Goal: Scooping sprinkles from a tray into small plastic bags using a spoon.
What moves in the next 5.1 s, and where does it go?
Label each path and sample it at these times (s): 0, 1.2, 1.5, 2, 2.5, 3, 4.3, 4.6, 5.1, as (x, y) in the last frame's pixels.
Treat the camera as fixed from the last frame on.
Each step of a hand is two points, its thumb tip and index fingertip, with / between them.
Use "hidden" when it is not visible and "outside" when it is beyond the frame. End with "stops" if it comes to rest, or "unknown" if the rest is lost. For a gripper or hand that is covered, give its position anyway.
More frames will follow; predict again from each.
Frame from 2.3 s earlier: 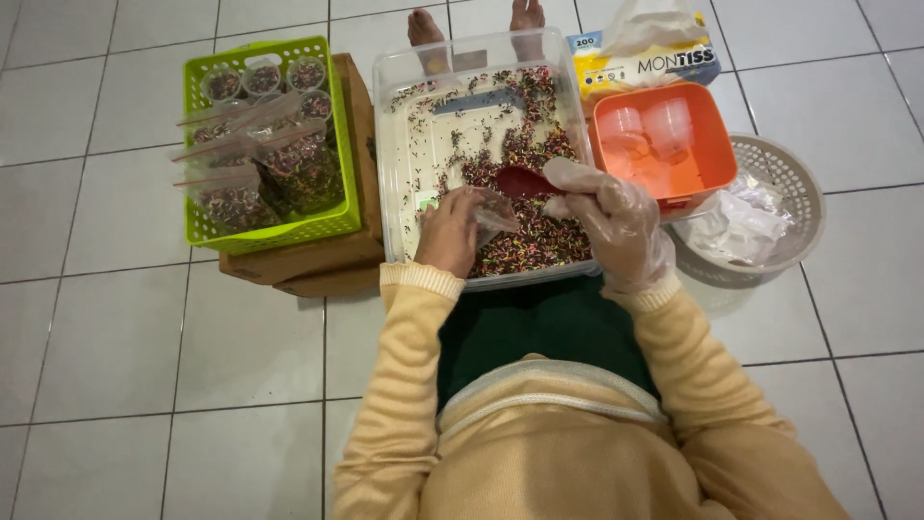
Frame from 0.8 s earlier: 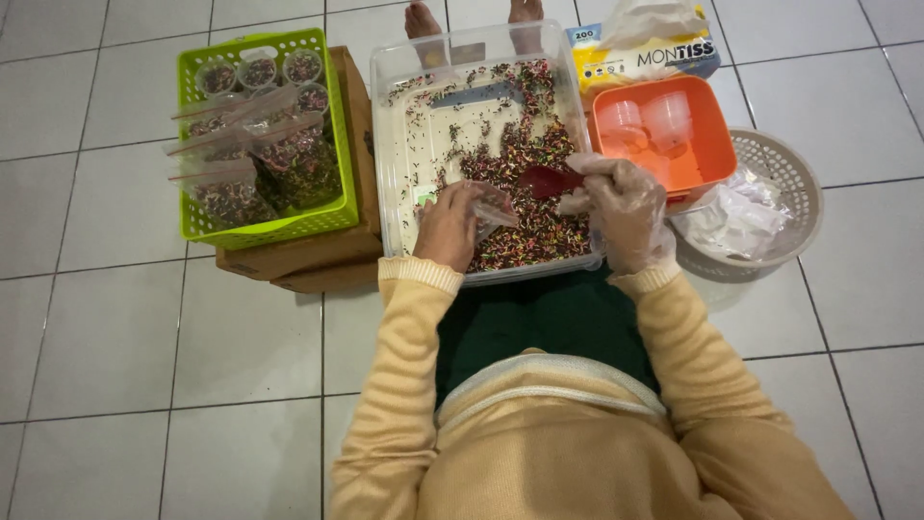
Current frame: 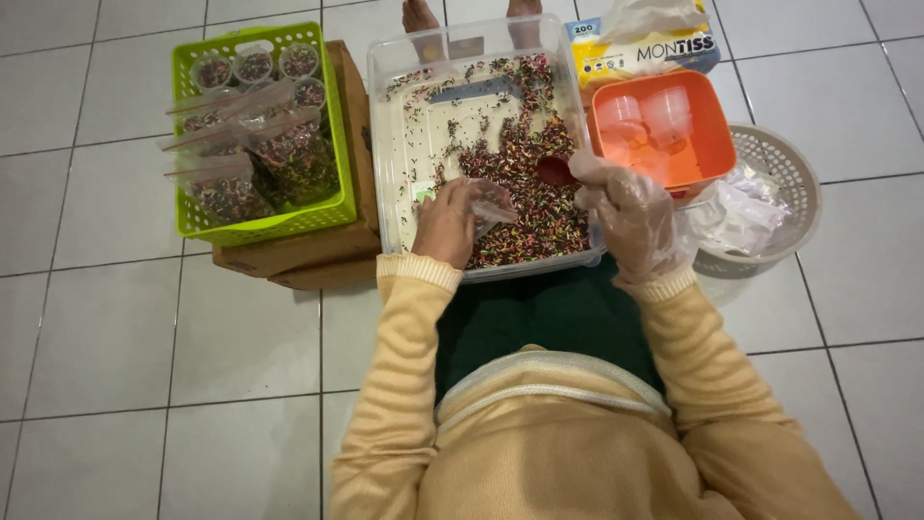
dark red plastic spoon: (559, 172) (543, 179) (536, 177) (527, 171) (534, 178) (522, 165) (539, 174) (523, 171) (538, 183)
right hand: (592, 181)/(586, 174) (566, 177)/(554, 166) (580, 174)/(571, 174) (561, 174)/(550, 166) (578, 176)/(575, 162) (551, 165)/(552, 161) (573, 168)/(565, 167) (556, 183)/(555, 172) (569, 172)/(560, 169)

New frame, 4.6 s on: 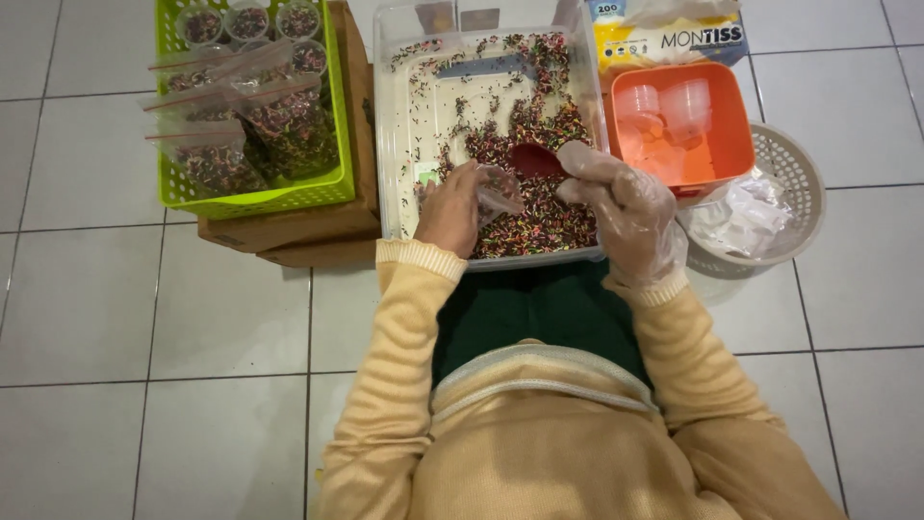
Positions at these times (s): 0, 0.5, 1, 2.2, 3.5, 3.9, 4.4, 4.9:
dark red plastic spoon: (540, 162) (554, 175) (562, 158) (532, 173) (556, 166) (548, 167) (554, 170) (538, 173)
right hand: (575, 178)/(574, 166) (588, 166)/(579, 162) (606, 176)/(607, 171) (571, 190)/(570, 187) (589, 165)/(584, 170) (602, 170)/(596, 163) (595, 168)/(584, 171) (600, 174)/(590, 176)

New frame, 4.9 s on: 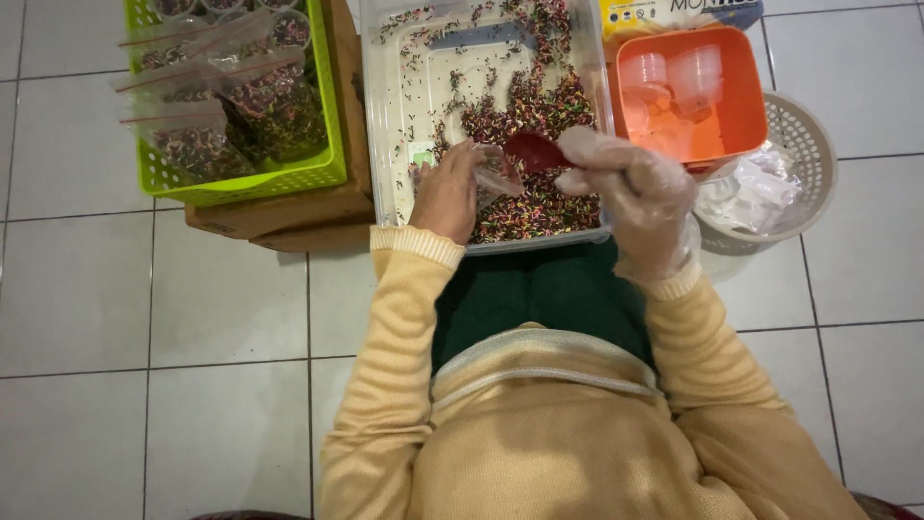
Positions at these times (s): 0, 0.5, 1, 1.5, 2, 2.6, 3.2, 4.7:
dark red plastic spoon: (539, 153) (548, 141) (541, 151) (564, 155) (539, 153) (558, 149) (559, 145) (546, 148)
right hand: (604, 154)/(594, 156) (577, 155)/(579, 145) (610, 141)/(598, 139) (610, 145)/(602, 147) (590, 155)/(586, 154) (604, 141)/(592, 141) (586, 148)/(587, 138) (593, 141)/(592, 136)

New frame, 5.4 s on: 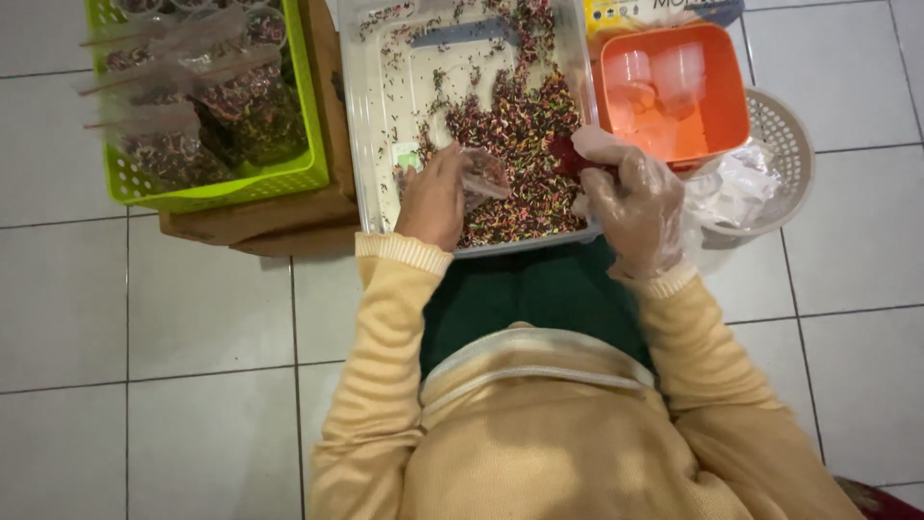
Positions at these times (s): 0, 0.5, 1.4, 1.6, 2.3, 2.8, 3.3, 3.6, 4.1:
dark red plastic spoon: (569, 152) (552, 111) (538, 143) (547, 143) (530, 131) (522, 144) (538, 137) (528, 142) (540, 142)
right hand: (588, 166)/(594, 156) (578, 153)/(589, 163) (581, 152)/(572, 146) (593, 144)/(582, 133) (570, 148)/(559, 138) (563, 156)/(556, 148) (571, 143)/(561, 143) (568, 160)/(564, 150) (574, 141)/(566, 149)

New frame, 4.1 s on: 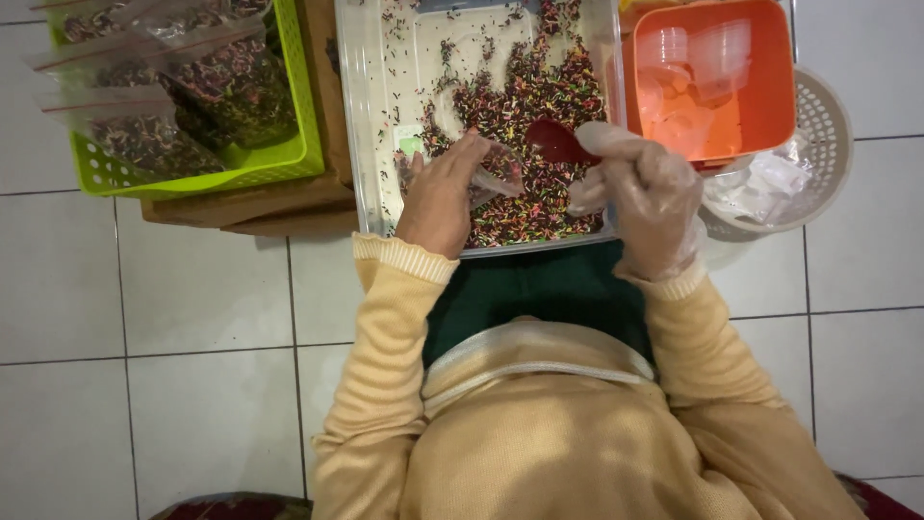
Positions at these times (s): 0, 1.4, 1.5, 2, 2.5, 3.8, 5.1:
dark red plastic spoon: (559, 143) (561, 125) (560, 128) (542, 145) (558, 136) (551, 120) (555, 140)
right hand: (599, 145)/(588, 152) (606, 149)/(602, 137) (602, 143)/(595, 145) (585, 165)/(590, 158) (603, 136)/(591, 126) (592, 149)/(582, 144) (610, 136)/(586, 131)

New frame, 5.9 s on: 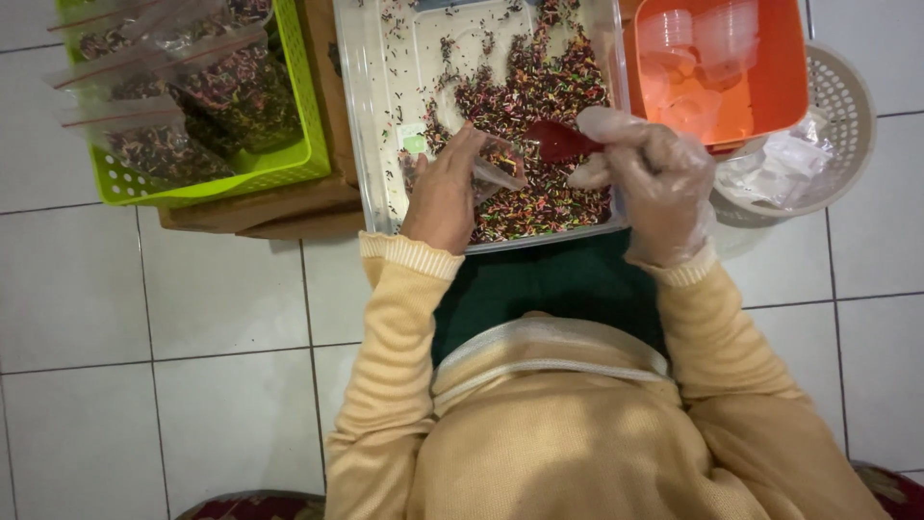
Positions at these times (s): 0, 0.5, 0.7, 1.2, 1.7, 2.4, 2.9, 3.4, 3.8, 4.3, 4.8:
dark red plastic spoon: (563, 143) (568, 123) (561, 131) (563, 121) (544, 124) (523, 146) (544, 147) (530, 140) (546, 150) (512, 146) (547, 141)
left hand: (461, 172)/(480, 140) (461, 172)/(480, 141) (462, 174)/(481, 142) (466, 172)/(481, 142) (464, 173)/(483, 139) (446, 197)/(483, 133) (453, 193)/(485, 133) (453, 198)/(485, 131) (456, 190)/(485, 134) (447, 195)/(486, 131) (463, 174)/(481, 137)
right hand: (612, 134)/(602, 144) (613, 139)/(612, 127) (598, 143)/(600, 136) (620, 124)/(595, 111) (593, 136)/(580, 123) (596, 155)/(586, 140) (596, 137)/(577, 134) (596, 145)/(579, 145) (606, 152)/(574, 132) (579, 166)/(576, 156) (584, 141)/(575, 131)

